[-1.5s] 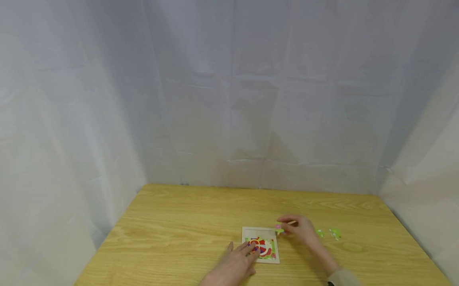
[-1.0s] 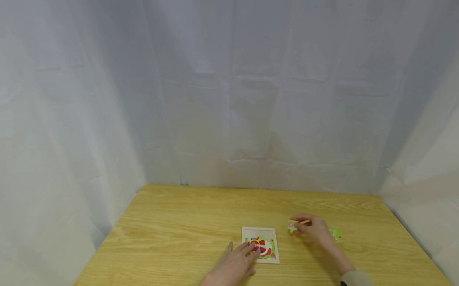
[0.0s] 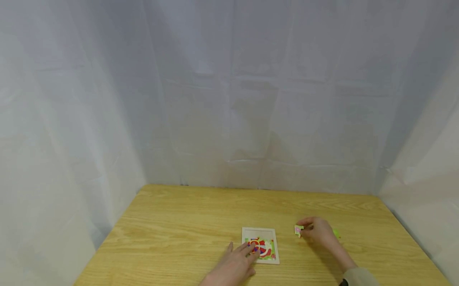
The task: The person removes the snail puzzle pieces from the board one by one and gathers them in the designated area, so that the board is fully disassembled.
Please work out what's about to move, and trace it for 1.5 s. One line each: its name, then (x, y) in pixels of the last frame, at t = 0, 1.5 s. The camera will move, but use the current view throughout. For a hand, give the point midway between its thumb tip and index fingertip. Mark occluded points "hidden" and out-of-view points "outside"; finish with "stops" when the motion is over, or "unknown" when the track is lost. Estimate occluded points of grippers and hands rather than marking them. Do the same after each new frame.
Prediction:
right hand: (290, 226) (280, 216)

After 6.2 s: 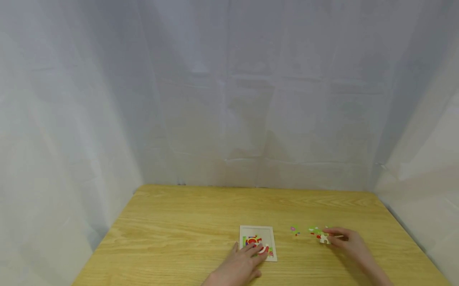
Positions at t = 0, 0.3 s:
white, green and red puzzle piece: (323, 238) (333, 240)
right hand: (316, 232) (326, 235)

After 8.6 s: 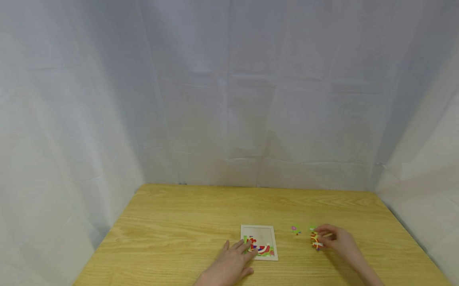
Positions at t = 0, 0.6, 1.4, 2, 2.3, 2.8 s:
right hand: (307, 232) (311, 234) (309, 236) (289, 221) (275, 219) (256, 222)

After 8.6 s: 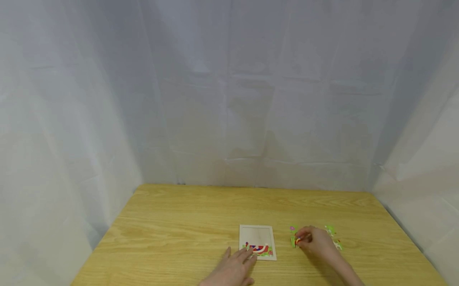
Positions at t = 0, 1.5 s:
right hand: (289, 237) (261, 232)

